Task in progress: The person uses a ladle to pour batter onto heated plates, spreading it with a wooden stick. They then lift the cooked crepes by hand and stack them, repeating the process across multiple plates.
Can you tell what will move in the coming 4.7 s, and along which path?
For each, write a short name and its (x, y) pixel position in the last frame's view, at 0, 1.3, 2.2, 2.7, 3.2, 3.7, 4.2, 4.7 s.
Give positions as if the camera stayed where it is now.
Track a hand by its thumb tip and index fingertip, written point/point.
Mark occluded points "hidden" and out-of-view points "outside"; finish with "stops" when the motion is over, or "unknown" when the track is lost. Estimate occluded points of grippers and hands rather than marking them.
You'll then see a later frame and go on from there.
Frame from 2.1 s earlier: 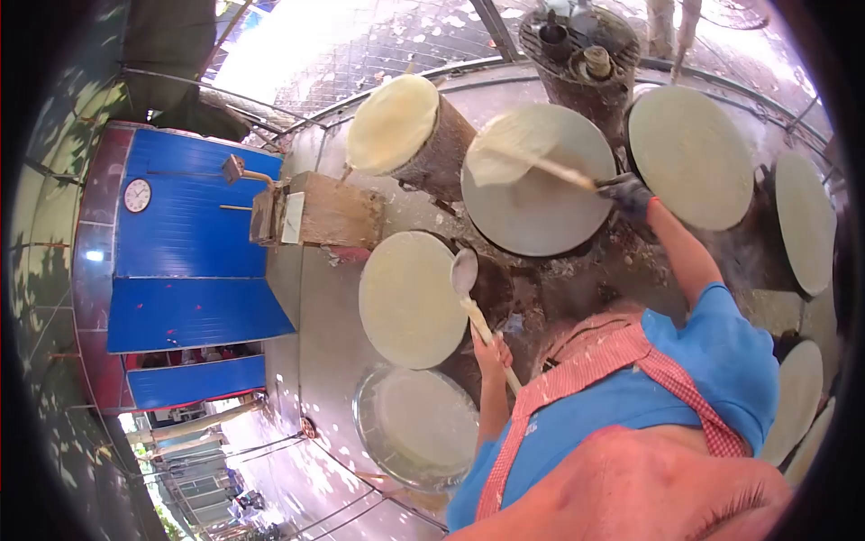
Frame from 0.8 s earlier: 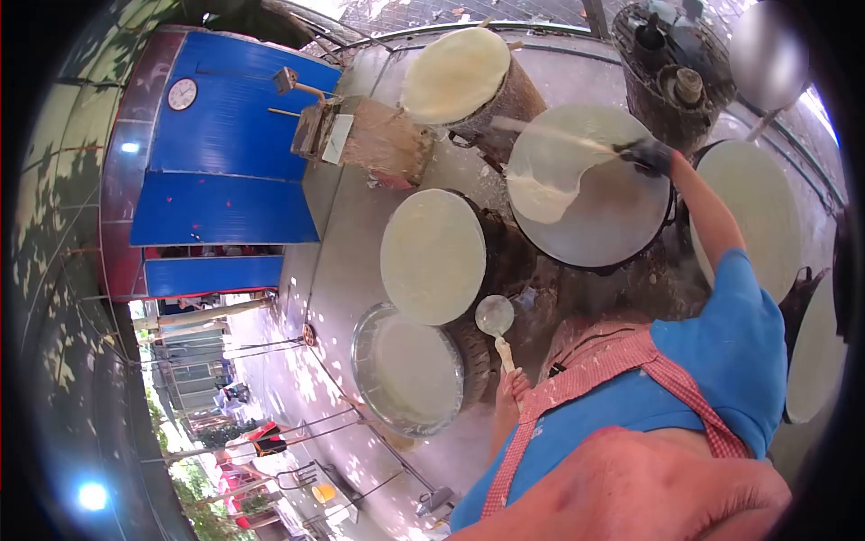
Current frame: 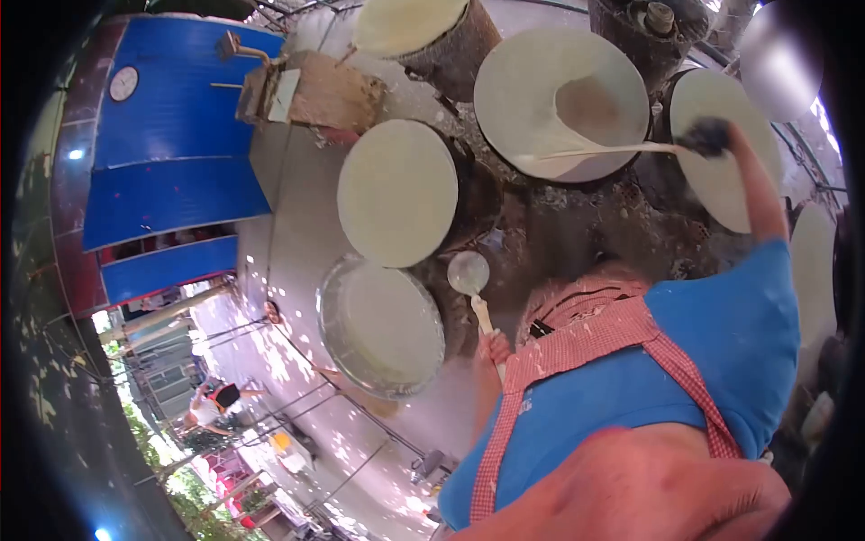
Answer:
metal ladle with wooden handle: (478, 306) (476, 328) (509, 303) (480, 301) (484, 245) (552, 191) (565, 285) (639, 383)
long flat wooden stick: (611, 150) (582, 206) (591, 122) (611, 123) (636, 99) (588, 166) (621, 265) (698, 419)
left hand: (492, 334)/(490, 342) (477, 359)/(474, 373) (508, 334)/(504, 346) (477, 327)/(475, 338) (484, 263)/(484, 270) (557, 188)/(552, 198) (553, 294)/(559, 300) (627, 381)/(634, 393)
right hand: (696, 150)/(693, 148) (611, 233)/(612, 225) (622, 154)/(626, 147) (639, 175)/(636, 169) (666, 159)/(666, 151) (628, 232)/(629, 217) (631, 336)/(643, 322) (649, 453)/(655, 454)

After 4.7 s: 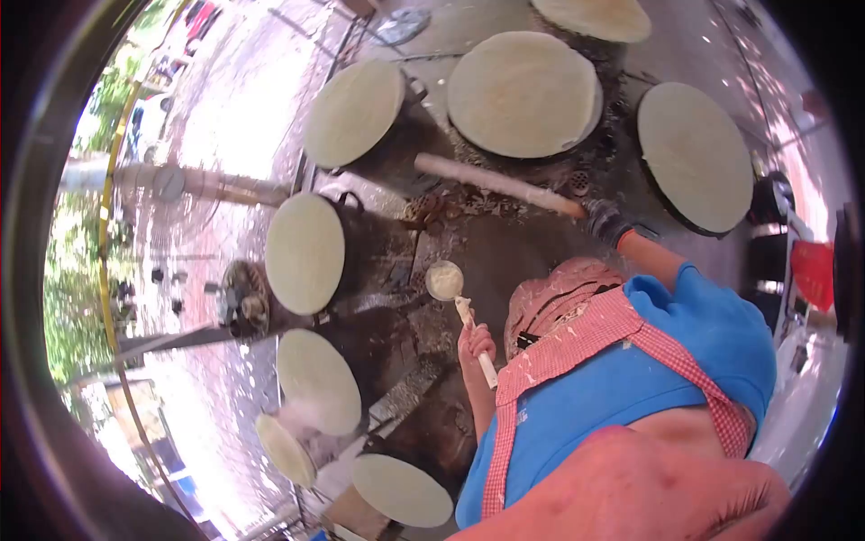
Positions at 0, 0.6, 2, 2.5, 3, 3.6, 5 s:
metal ladle with wooden handle: (462, 311) (445, 277) (460, 195) (444, 195) (386, 221) (364, 235) (382, 213)
long flat wooden stick: (500, 184) (585, 55) (526, 10) (510, 33) (419, 125) (391, 162) outside
thin round crepe: (523, 95) (523, 95) outside (581, 5) stops
thin round crepe: (354, 114) (354, 114) (354, 114) (354, 114) (354, 114) (354, 114) (351, 32)
left hand: (467, 324)/(473, 313) (447, 296)/(452, 283) (460, 212)/(466, 205) (449, 208)/(450, 199) (392, 228)/(392, 233) (372, 244)/(372, 250) (388, 224)/(387, 228)
right hand: (571, 217)/(575, 203) (586, 79)/(596, 83) (583, 12)/(582, 10) (546, 46)/(552, 42) (478, 114)/(484, 106) (442, 136)/(442, 126) outside

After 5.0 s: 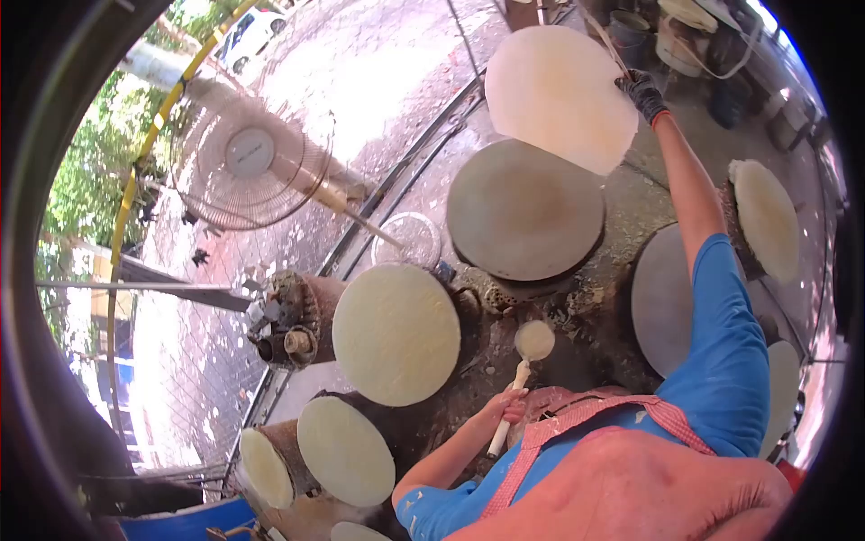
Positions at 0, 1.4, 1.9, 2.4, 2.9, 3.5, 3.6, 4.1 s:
metal ladle with wooden handle: (522, 372) (556, 407) (597, 396) (605, 389) (553, 380) (443, 372) (441, 368) (483, 237)
long flat wooden stick: (603, 38) (797, 274) (726, 175) (723, 171) (735, 197) (593, 72) (598, 123) (575, 206)
thin round crepe: (561, 97) (769, 222) (773, 223) (773, 221) (765, 233) (532, 181) (532, 192) (526, 204)
left hand: (525, 390)/(521, 392) (548, 429)/(541, 441) (591, 413)/(589, 426) (600, 408)/(606, 409) (552, 398)/(557, 388) (447, 392)/(446, 398) (445, 389)/(444, 394) (489, 244)/(486, 252)
right hand: (615, 80)/(618, 80) (781, 279)/(780, 286) (745, 220)/(753, 213) (755, 212)/(755, 210) (706, 109)/(707, 102) (603, 125)/(601, 129) (599, 147)/(601, 153) (617, 250)/(614, 237)

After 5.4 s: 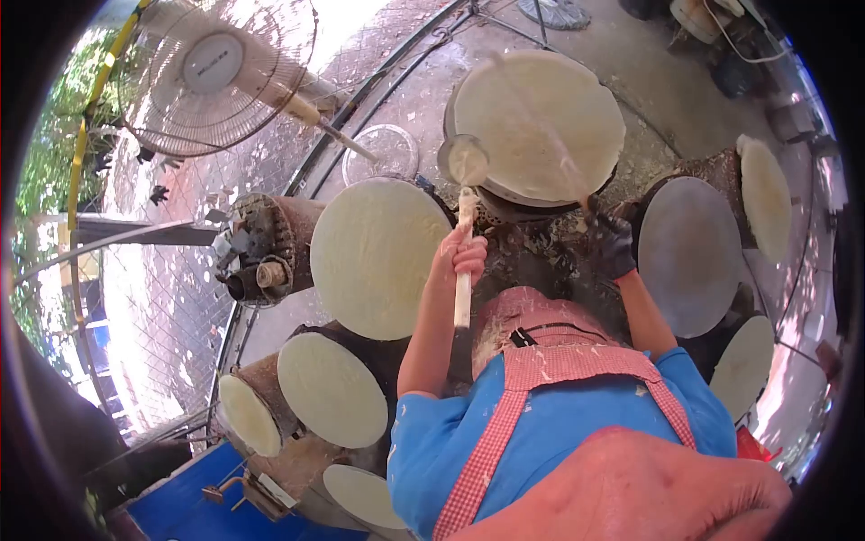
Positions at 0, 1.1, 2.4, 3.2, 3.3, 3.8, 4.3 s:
metal ladle with wooden handle: (466, 208) outside outside (619, 400) (668, 349) (705, 238) (653, 263)
long flat wooden stick: (550, 135) (438, 522) outside (666, 369) (716, 357) (751, 306) (719, 270)
left hand: (464, 224)/(472, 218) outside outside (610, 410)/(600, 422) (658, 365)/(653, 367) (688, 261)/(703, 236) (635, 296)/(644, 262)
right hand: (592, 222)/(587, 212) (456, 491)/(451, 489) outside (686, 411)/(689, 404) (706, 406)/(709, 398) (719, 358)/(721, 348) (706, 302)/(706, 298)

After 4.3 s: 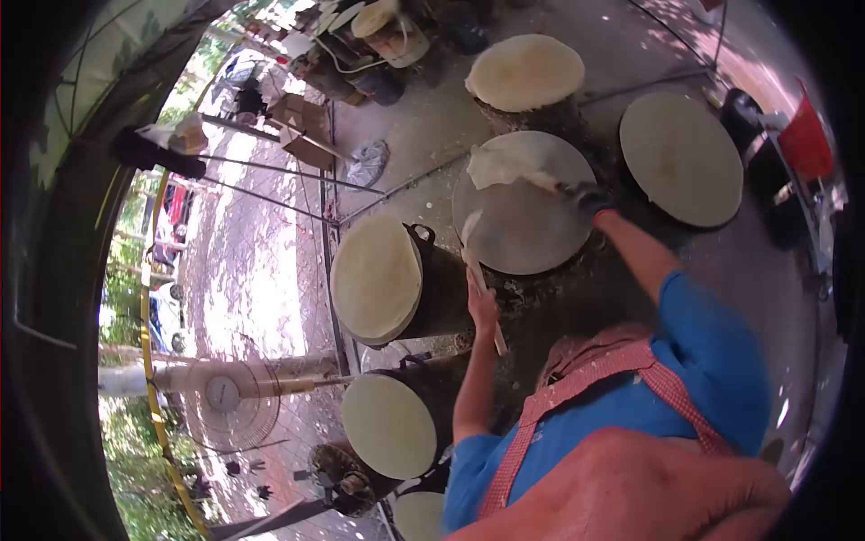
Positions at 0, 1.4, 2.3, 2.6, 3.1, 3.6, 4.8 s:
metal ladle with wooden handle: (472, 262) (497, 343) (512, 382) (520, 389) (515, 406) (507, 418) (549, 376)
long flat wooden stick: (532, 176) (529, 201) (512, 191) (549, 221) (597, 219) (584, 267) (590, 172)
left hand: (490, 291)/(469, 270) (524, 359)/(498, 352) (540, 391)/(518, 387) (544, 391)/(522, 391) (539, 416)/(527, 412) (522, 437)/(521, 439) (556, 399)/(558, 412)
right hand: (559, 200)/(562, 196) (584, 192)/(575, 188) (557, 176)/(548, 179) (585, 175)/(575, 179) (645, 220)/(638, 221) (619, 304)/(617, 296) (618, 199)/(617, 196)

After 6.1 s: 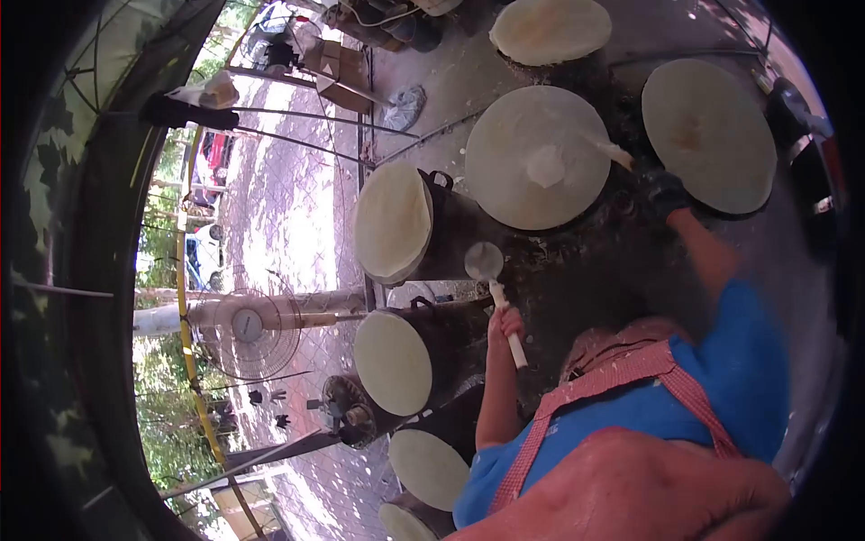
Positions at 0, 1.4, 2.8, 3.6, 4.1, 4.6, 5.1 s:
metal ladle with wooden handle: (497, 295) (642, 335) (630, 355) (601, 354) (595, 341) (595, 298) (573, 291)
long flat wooden stick: (603, 146) (672, 244) (650, 187) (661, 188) (765, 97) (774, 67) hidden
thin round crepe with browned centre: (708, 135) (708, 135) (708, 135) (710, 133) (713, 91) (712, 2) outside
left hand: (503, 304)/(500, 317) (633, 351)/(632, 365) (628, 373)/(629, 386) (599, 369)/(599, 377) (592, 357)/(586, 373) (598, 318)/(595, 335) (580, 307)/(584, 326)
right hand: (642, 197)/(636, 179) (736, 283)/(738, 276) (698, 192)/(698, 180) (716, 200)/(719, 183) (768, 109)/(774, 103) unknown

